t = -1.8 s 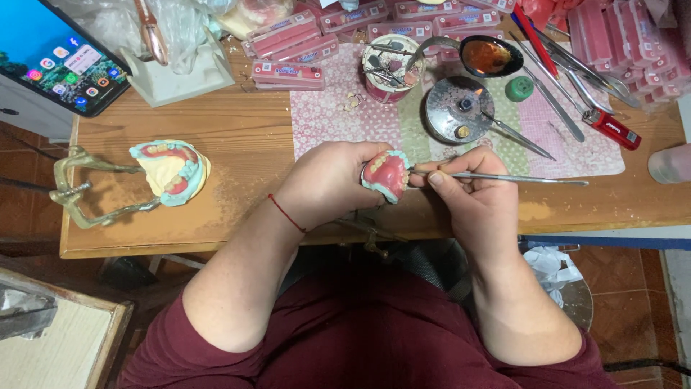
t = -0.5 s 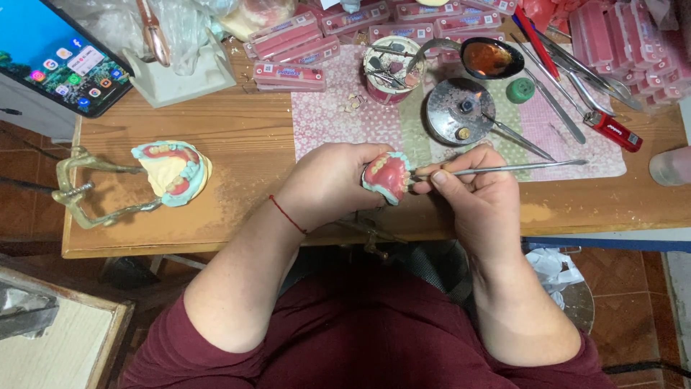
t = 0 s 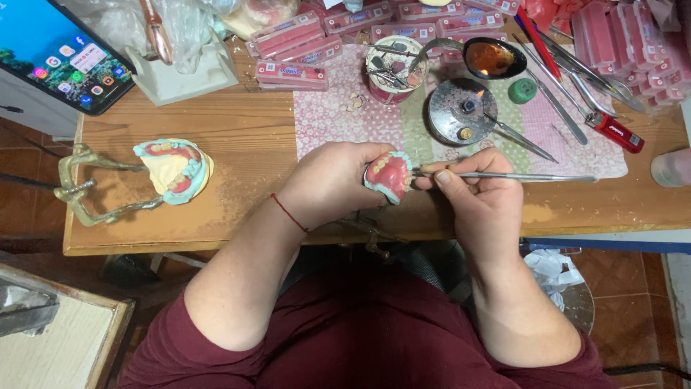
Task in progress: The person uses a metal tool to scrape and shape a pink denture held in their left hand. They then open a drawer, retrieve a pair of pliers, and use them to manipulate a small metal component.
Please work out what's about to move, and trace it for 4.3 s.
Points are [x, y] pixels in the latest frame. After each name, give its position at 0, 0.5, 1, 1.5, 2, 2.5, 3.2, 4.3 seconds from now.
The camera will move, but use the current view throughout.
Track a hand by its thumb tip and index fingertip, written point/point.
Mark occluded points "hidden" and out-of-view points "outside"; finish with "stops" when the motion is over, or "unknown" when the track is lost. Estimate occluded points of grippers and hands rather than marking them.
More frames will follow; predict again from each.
pink upper denture on brass articulator arm: [389, 176] [389, 177] [389, 177] [388, 177] [390, 176] [389, 175] [389, 177] [371, 150]
long metal carving tool: [504, 176] [507, 186] [504, 179] [504, 178] [506, 178] [505, 194] [504, 177] [484, 187]
left hand: [386, 203]/[398, 167] [388, 203]/[400, 165] [387, 203]/[400, 170] [387, 203]/[401, 168] [387, 203]/[400, 168] [387, 202]/[400, 165] [386, 205]/[400, 164] [376, 182]/[386, 133]
right hand: [445, 173]/[457, 169] [442, 177]/[458, 173] [439, 177]/[452, 172] [440, 176]/[454, 173] [442, 174]/[456, 169] [439, 180]/[455, 178] [442, 177]/[457, 170] [425, 176]/[436, 176]

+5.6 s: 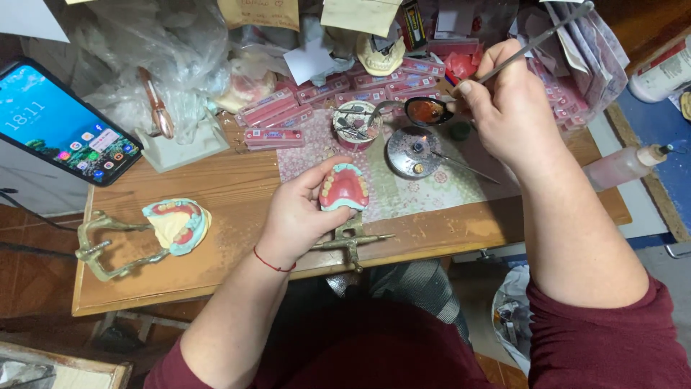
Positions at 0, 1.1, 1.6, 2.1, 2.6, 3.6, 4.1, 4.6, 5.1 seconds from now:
pink upper denture on brass articulator arm: [343, 189] [336, 180] [338, 180] [344, 185] [394, 222] [389, 213] stops
long metal carving tool: [518, 54] [495, 122] [495, 128] stops
short metal wax spatula: [465, 166] [465, 166] [459, 168] [452, 170] [483, 167] hidden hidden hidden hidden
round metal alcohol burner: [415, 152] [415, 152] [422, 149] [427, 161] [430, 161] [422, 161] stops
left hand: [351, 211]/[351, 161] [349, 199]/[338, 150] [352, 199]/[340, 148] [353, 203]/[346, 152] [385, 239]/[405, 201] [380, 230]/[408, 199] [373, 230]/[405, 198] stops
right hand: [466, 84]/[486, 72] [508, 137]/[513, 122] [418, 188]/[448, 127] [432, 202]/[456, 135] [492, 178]/[492, 169] [444, 179]/[449, 161] [443, 190]/[440, 158] [438, 189]/[447, 178] [442, 184]/[443, 160]

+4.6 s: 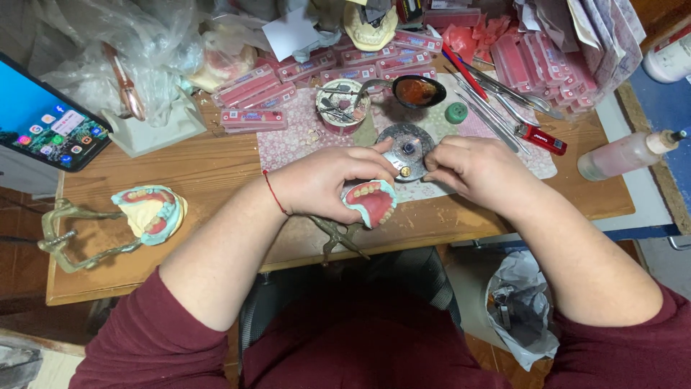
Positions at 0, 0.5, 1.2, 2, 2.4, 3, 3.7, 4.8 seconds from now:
pink upper denture on brass articulator arm: [370, 202] [370, 201] [369, 199] [369, 198] [368, 196] [356, 184] [297, 172] outside
left hand: [358, 221]/[389, 188] [356, 220]/[387, 189] [357, 219]/[388, 184] [359, 218]/[391, 181] [358, 215]/[389, 177] [358, 203]/[377, 165] [314, 202]/[311, 151] outside
right hand: [427, 179]/[437, 167] [432, 174]/[434, 147] [430, 177]/[433, 154] [420, 184]/[429, 173] [457, 159]/[480, 150] [449, 84]/[433, 68] [477, 171]/[481, 166] [180, 242]/[126, 162]

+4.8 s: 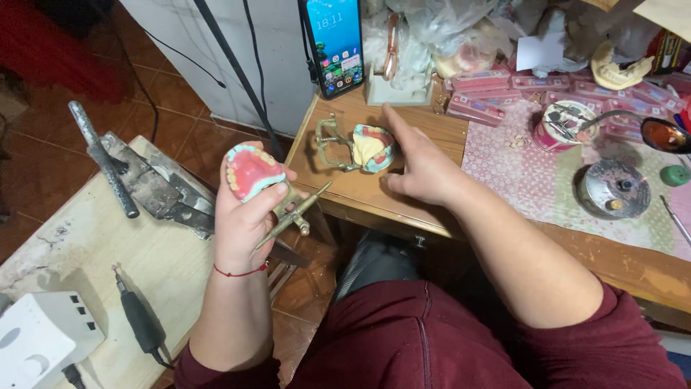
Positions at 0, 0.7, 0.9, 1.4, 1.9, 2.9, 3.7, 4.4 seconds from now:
pink upper denture on brass articulator arm: [254, 173] [291, 160] [338, 149] [364, 144] [363, 136] [386, 129] stops
lower denture cast on brass articulator frame: [367, 148] [421, 166] [493, 182] [511, 194] [510, 192] [510, 192] [501, 186] [498, 181]
long metal carving tool: outside outside outside outside outside outside [583, 149] [548, 142]
left hand: [281, 186]/[259, 145] [319, 172]/[288, 139] [359, 163]/[335, 129] [384, 161]/[360, 124] [380, 155]/[354, 121] [494, 227]/[499, 196] [513, 208]/[511, 195] [512, 211]/[504, 200]
right hand: [384, 182]/[386, 104] [409, 201]/[439, 124] [483, 220]/[515, 143] [513, 226]/[542, 155] outside outside [536, 178]/[545, 170] [514, 178]/[521, 177]

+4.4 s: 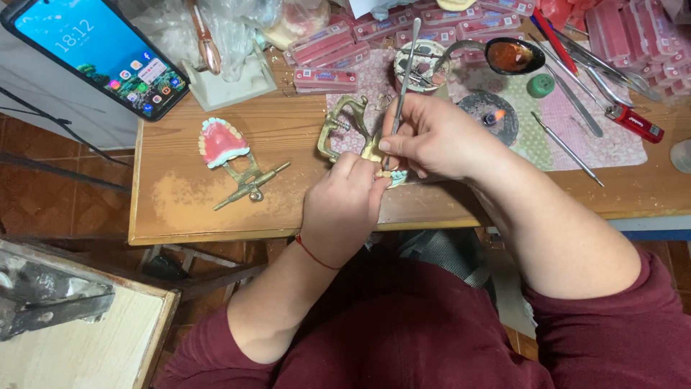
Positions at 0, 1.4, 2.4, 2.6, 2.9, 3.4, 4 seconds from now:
long metal carving tool: [403, 92] [579, 116] [599, 118] stops
short metal wax spatula: [568, 149] [568, 149] [576, 161] [547, 144] [542, 149] [537, 154] [535, 182]
left hand: [387, 182]/[375, 174] [386, 170]/[389, 160] [261, 122]/[256, 126] [256, 120]/[253, 127] [370, 164]/[342, 158] [401, 171]/[394, 157] [394, 181]/[396, 160]
right hand: [381, 144]/[387, 141] [606, 151]/[604, 148] [557, 166]/[565, 145] [538, 140]/[542, 118] [545, 141]/[534, 135] [533, 149]/[530, 134] [513, 158]/[508, 149]

